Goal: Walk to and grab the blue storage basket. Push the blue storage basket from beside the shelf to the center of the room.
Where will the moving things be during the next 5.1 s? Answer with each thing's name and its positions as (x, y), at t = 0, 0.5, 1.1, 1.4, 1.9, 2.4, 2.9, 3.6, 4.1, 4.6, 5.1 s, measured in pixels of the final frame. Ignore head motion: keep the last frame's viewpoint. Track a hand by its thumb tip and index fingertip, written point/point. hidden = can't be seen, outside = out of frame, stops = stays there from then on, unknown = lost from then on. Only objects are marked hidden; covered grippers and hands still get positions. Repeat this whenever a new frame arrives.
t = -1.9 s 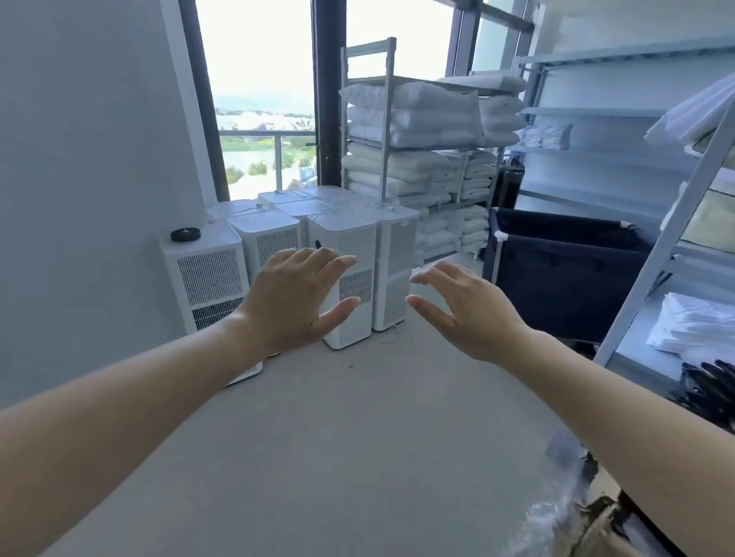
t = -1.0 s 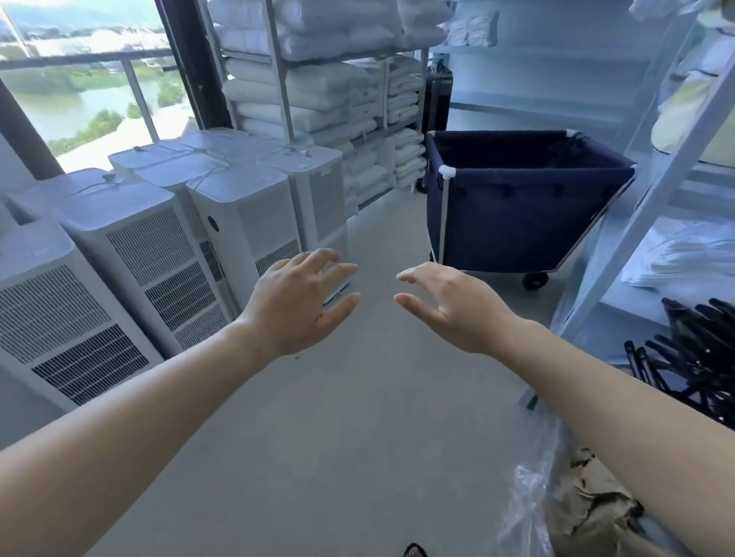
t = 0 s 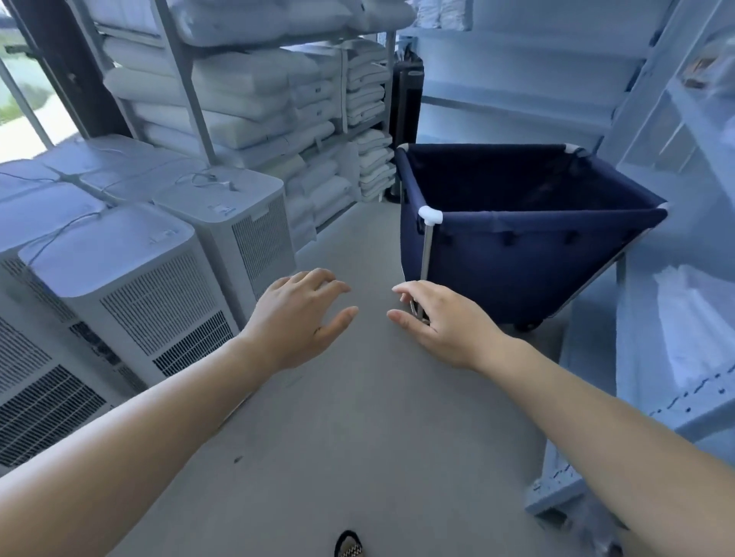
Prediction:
navy blue fabric storage cart: (517, 230) (517, 230) (517, 230) (517, 230) (517, 230) (517, 230) (499, 231) (496, 236) (492, 240) (493, 246) (492, 250)
left hand: (354, 308)/(346, 289) (356, 215)/(355, 199) (406, 166)/(405, 159) (408, 175)/(410, 168) (404, 177)/(411, 173) (402, 178)/(414, 175) (403, 190)/(422, 186) (405, 196)/(422, 190) (406, 209)/(426, 202) (417, 210)/(430, 208) (410, 200)/(415, 197)
right hand: (391, 309)/(394, 289) (374, 215)/(379, 208) (415, 160)/(418, 158) (425, 176)/(430, 173) (409, 179)/(419, 178) (407, 182)/(424, 181) (414, 197)/(425, 197) (415, 207)/(430, 203) (424, 222)/(438, 218) (437, 231)/(451, 235) (430, 225)/(443, 228)

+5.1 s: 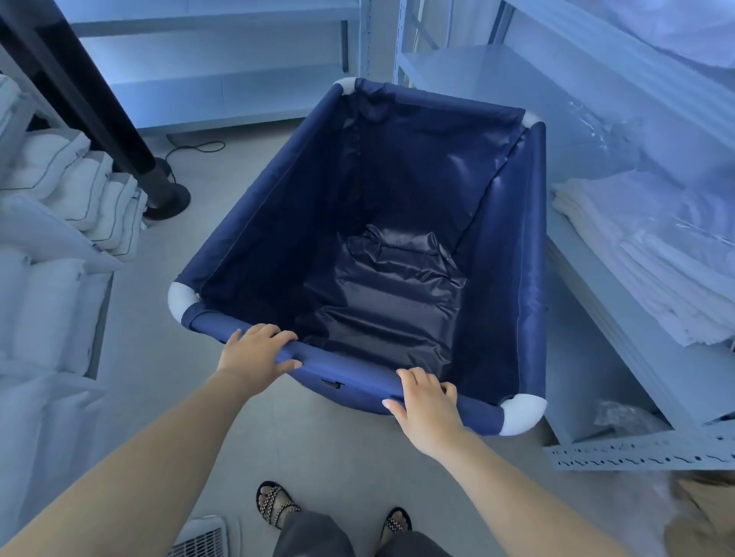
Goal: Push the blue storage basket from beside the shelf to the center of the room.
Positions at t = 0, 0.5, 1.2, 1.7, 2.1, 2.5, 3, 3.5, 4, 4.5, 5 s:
navy blue fabric storage cart: (379, 255) (408, 267) (430, 275) (430, 275) (430, 275) (430, 275) (430, 275) (421, 283) (408, 301) (401, 295) (395, 299)
left hand: (300, 356)/(295, 332) (249, 344)/(263, 319) (201, 240)/(213, 226) (182, 176)/(195, 167) (149, 127)/(167, 120) (184, 93)/(202, 89) (273, 68)/(289, 66) (321, 81)/(339, 82) (331, 85)/(345, 86) (347, 70)/(355, 77) (380, 81)/(380, 89)
right hand: (386, 393)/(398, 369) (291, 355)/(307, 340) (237, 252)/(255, 249) (205, 187)/(229, 182) (184, 149)/(209, 152) (220, 121)/(242, 124) (289, 94)/(306, 98) (316, 104)/(333, 114) (324, 104)/(335, 115) (337, 86)/(346, 99) (356, 79)/(361, 96)

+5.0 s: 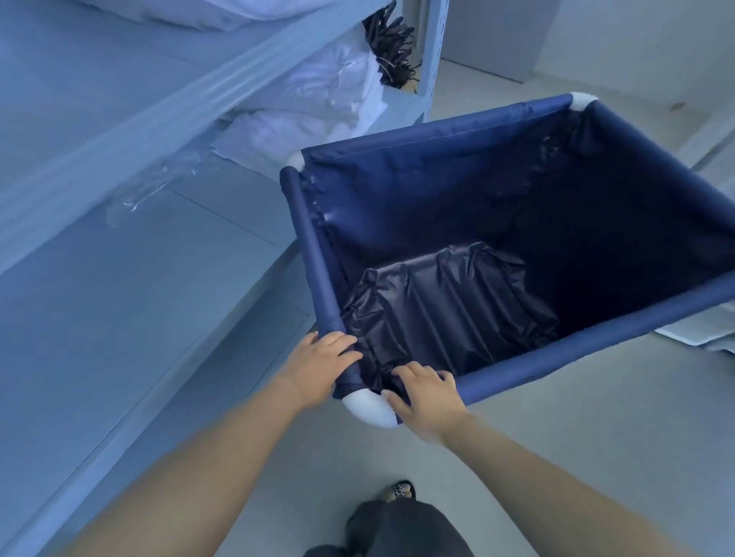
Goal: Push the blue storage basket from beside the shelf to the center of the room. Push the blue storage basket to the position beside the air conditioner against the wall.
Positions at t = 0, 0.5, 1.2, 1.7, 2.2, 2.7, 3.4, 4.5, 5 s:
navy blue fabric storage cart: (482, 253) (476, 270) (486, 258) (481, 256) (465, 248) (444, 240) (450, 249) (460, 261) (463, 257)
left hand: (331, 371)/(362, 345) (334, 351)/(359, 335) (322, 312)/(341, 300) (328, 321)/(344, 309) (349, 353)/(362, 337) (354, 365)/(363, 343) (315, 336)/(329, 321) (372, 379)/(378, 360) (356, 369)/(359, 342)
right hand: (385, 389)/(393, 371) (370, 363)/(386, 364) (327, 334)/(353, 350) (333, 348)/(363, 361) (362, 380)/(394, 389) (373, 394)/(401, 396) (339, 378)/(375, 370) (427, 426)/(458, 424) (407, 408)/(426, 393)

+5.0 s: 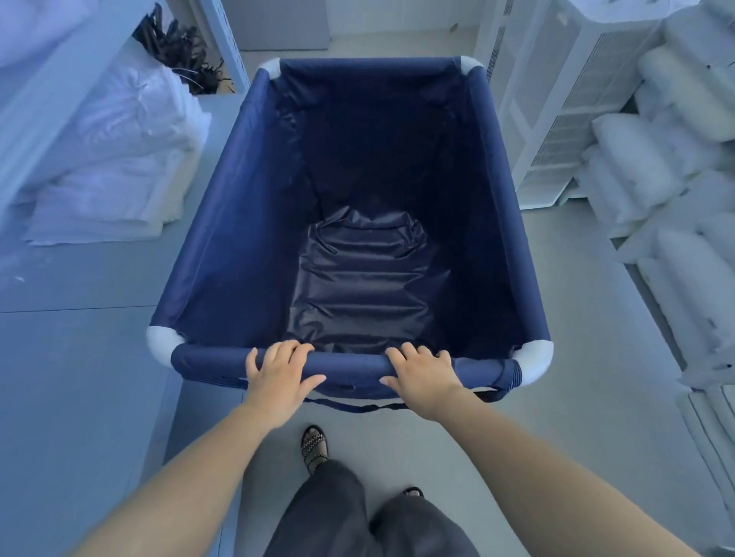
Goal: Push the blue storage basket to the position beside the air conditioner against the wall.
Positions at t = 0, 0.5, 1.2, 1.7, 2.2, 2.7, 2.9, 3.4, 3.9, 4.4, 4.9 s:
navy blue fabric storage cart: (359, 224) (358, 195) (356, 129) (370, 96) (384, 66) (379, 47) (374, 38) (368, 13) outside outside outside
left hand: (322, 371)/(311, 346) (320, 329)/(313, 309) (331, 235)/(330, 228) (341, 191)/(342, 185) (359, 153)/(358, 150) (358, 132)/(357, 130) (357, 118)/(355, 116) (354, 81)/(353, 84) (352, 64)/(351, 64) (352, 28)/(349, 34) (352, 16)/(345, 22)
right hand: (384, 375)/(392, 353) (384, 332)/(394, 316) (389, 241)/(402, 231) (394, 198)/(405, 193) (409, 151)/(416, 148) (415, 125)/(423, 122) (411, 113)/(419, 111) (402, 79)/(411, 80) (398, 63)/(407, 64) (395, 29)/(403, 36) (395, 12)/(405, 16)

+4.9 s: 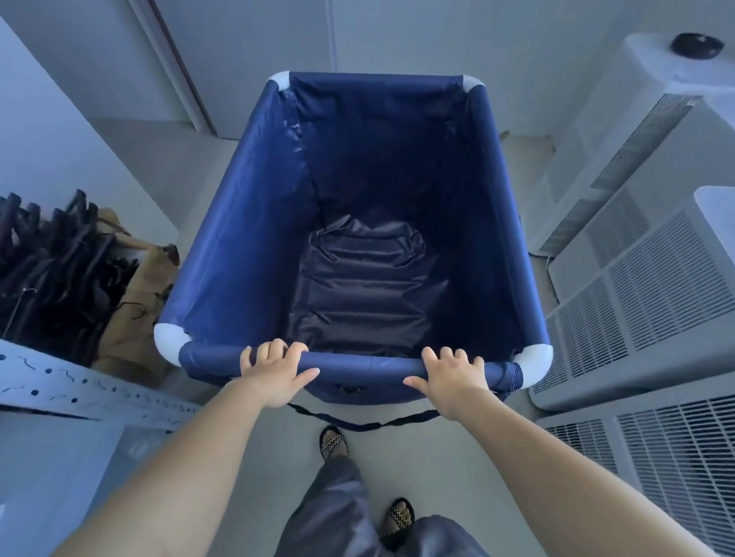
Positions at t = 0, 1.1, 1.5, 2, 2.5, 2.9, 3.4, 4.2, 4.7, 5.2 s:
navy blue fabric storage cart: (365, 233) (378, 112) (392, 84) (403, 60) (412, 41) (418, 32) (432, 24) (464, 9) (468, 9) (459, 6)
left hand: (313, 363)/(302, 350) (339, 196)/(331, 195) (349, 157)/(342, 157) (359, 124)/(353, 126) (365, 98)/(364, 99) (363, 79)/(364, 86) (374, 70)/(376, 72) (404, 51)/(403, 55) (406, 48)/(404, 53) (406, 46)/(409, 49)
right hand: (407, 375)/(430, 360) (403, 204)/(422, 199) (406, 164)/(425, 162) (413, 136)/(429, 135) (412, 112)/(430, 117) (405, 98)/(416, 98) (416, 88)/(427, 92) (439, 66)/(450, 74) stops

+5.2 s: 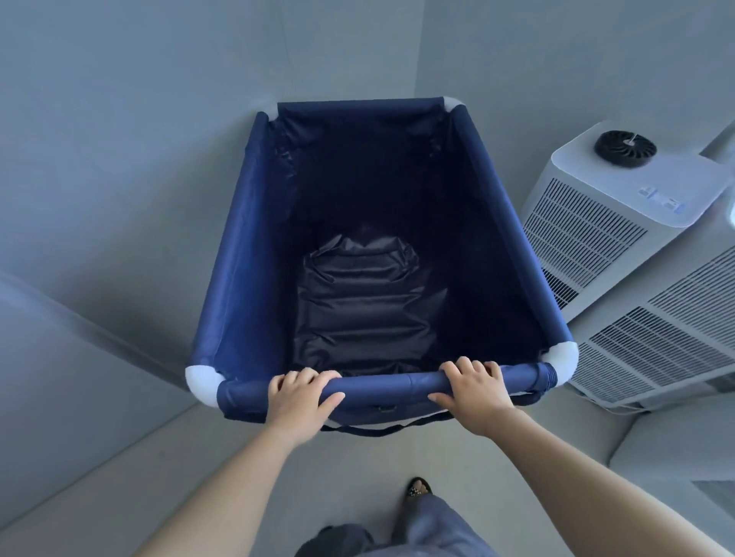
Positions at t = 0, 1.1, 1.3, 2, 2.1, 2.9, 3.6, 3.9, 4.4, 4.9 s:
navy blue fabric storage cart: (371, 258) (406, 396) (414, 445) outside outside outside (333, 480) (323, 416) (305, 346) (303, 303)
left hand: (340, 389)/(338, 375) outside/(312, 526) outside outside outside outside outside outside outside/(279, 529) (282, 489)/(268, 469)
right hand: (429, 390)/(443, 369) outside/(465, 548) outside outside outside outside outside outside (356, 556)/(393, 518) (335, 481)/(372, 462)

